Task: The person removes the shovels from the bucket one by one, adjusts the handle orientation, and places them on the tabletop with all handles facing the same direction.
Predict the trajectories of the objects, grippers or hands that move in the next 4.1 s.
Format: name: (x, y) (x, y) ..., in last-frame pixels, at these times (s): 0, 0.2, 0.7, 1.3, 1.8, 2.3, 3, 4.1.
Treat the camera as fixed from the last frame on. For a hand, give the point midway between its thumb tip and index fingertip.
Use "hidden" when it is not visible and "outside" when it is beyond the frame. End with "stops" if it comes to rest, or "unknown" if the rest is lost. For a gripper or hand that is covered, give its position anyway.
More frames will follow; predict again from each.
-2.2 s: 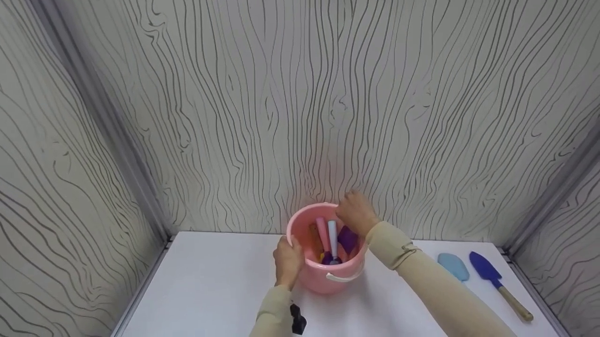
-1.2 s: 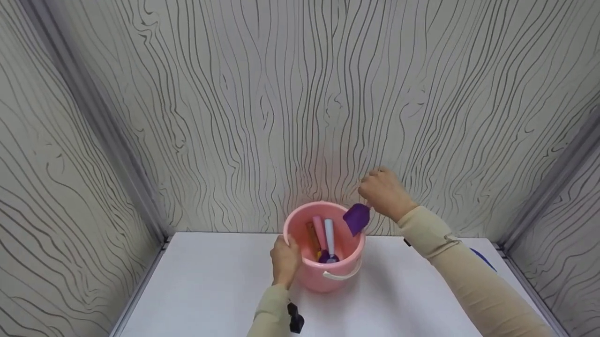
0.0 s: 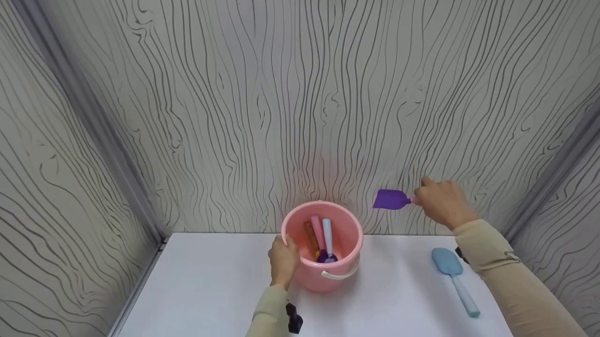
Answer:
purple shovel with pink handle: (404, 200) (410, 204) (421, 219) (426, 230) (425, 236) (426, 246) (426, 258) (427, 267)
right hand: (423, 207) (428, 213) (435, 234) (439, 246) (435, 255) (435, 266) (435, 276) (433, 284)

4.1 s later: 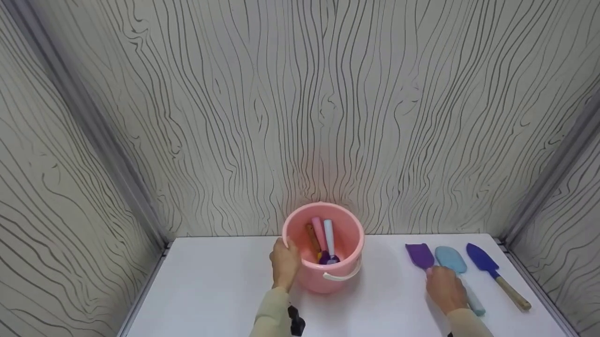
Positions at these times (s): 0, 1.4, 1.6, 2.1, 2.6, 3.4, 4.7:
purple shovel with pink handle: (427, 267) (423, 276) (425, 275) (409, 272) stops
right hand: (437, 283) (436, 294) (437, 295) (435, 284) (422, 254) (378, 225) (329, 245)

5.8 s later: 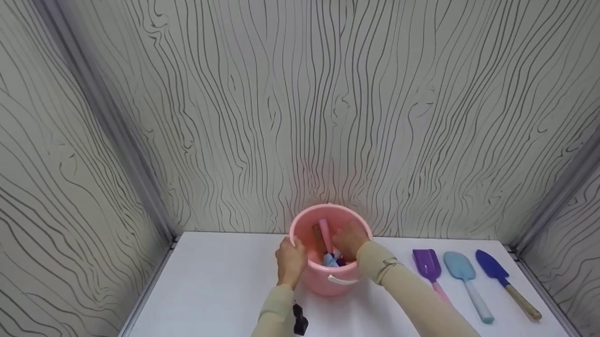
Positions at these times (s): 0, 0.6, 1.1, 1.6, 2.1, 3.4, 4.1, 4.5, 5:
light blue shovel: (334, 258) (333, 247) (337, 241) (348, 221) (363, 214) (407, 230) (415, 248) (413, 257) (409, 269)
right hand: (355, 252) (349, 249) (353, 248) (363, 234) (380, 229) (416, 245) (423, 264) (421, 276) (417, 284)

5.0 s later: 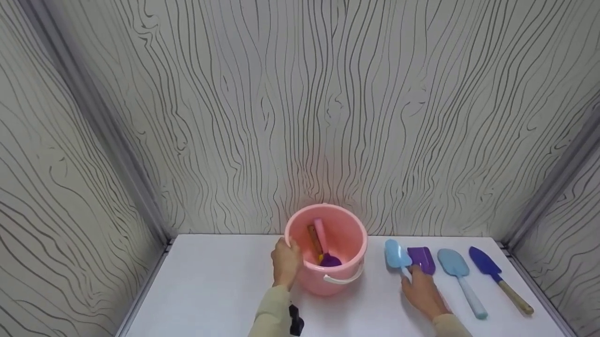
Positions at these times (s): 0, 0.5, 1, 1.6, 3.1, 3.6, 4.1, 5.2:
light blue shovel: (403, 267) (402, 275) (401, 274) (402, 277) (399, 295) stops
right hand: (412, 282) (411, 288) (410, 288) (408, 294) (335, 240) (318, 251) (335, 248) (347, 246)

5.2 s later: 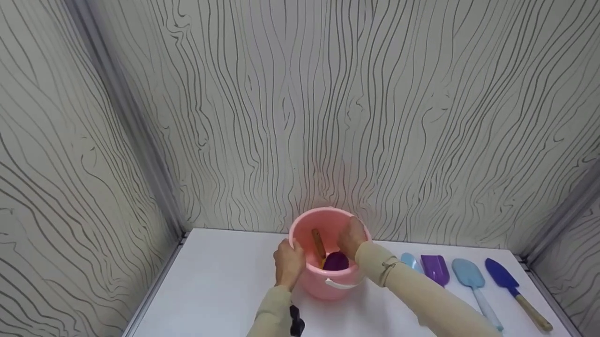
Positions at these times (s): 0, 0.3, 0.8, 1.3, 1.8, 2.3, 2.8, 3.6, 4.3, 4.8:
pink plastic bucket: (330, 254) (324, 255) (323, 255) (322, 254) (321, 255) (317, 254) stops
purple shovel with pink handle: (339, 256) (339, 246) (352, 226) (389, 216) (405, 225) (404, 236) (401, 252) (397, 263) (395, 276) (394, 282)
left hand: (306, 249) (301, 251) (299, 251) (298, 251) (298, 251) (293, 253) stops
right hand: (360, 249) (365, 244) (368, 235) (401, 228) (416, 239) (413, 254) (407, 272) (401, 279) (395, 293) (393, 298)

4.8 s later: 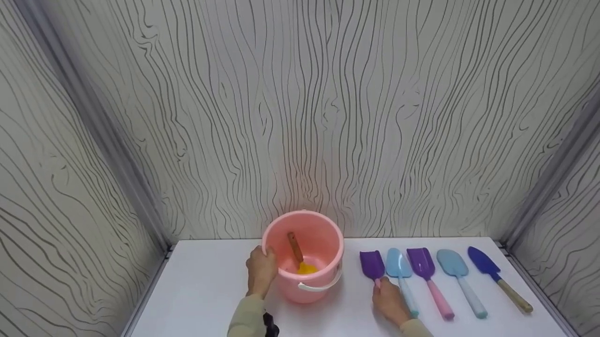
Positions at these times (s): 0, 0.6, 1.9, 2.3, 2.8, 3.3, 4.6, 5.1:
purple shovel with pink handle: (376, 277) (375, 279) (374, 293) stops
right hand: (382, 293) (383, 297) (384, 289) (356, 241) (317, 245) (300, 259) (326, 258) unknown

